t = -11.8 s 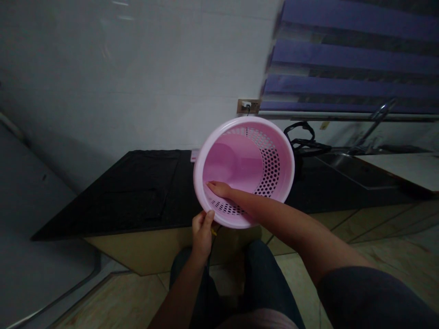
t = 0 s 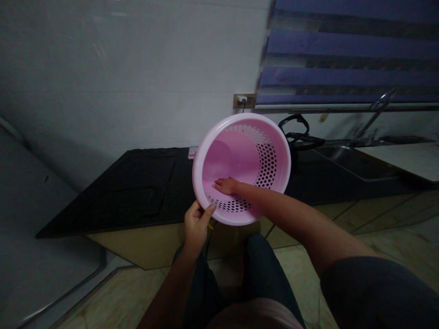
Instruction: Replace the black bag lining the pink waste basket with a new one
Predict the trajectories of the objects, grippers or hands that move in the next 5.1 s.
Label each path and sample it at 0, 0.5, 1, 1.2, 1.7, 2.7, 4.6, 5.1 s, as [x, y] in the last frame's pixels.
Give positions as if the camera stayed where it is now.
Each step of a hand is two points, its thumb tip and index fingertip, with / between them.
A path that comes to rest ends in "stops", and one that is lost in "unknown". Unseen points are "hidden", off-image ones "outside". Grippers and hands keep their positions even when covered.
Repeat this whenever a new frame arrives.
left hand: [215, 202]/[213, 199] [214, 202]/[212, 199] [214, 202]/[212, 198] [213, 202]/[211, 197] [212, 201]/[210, 197] [210, 200]/[208, 196] [213, 187]/[212, 184] [214, 183]/[212, 182]

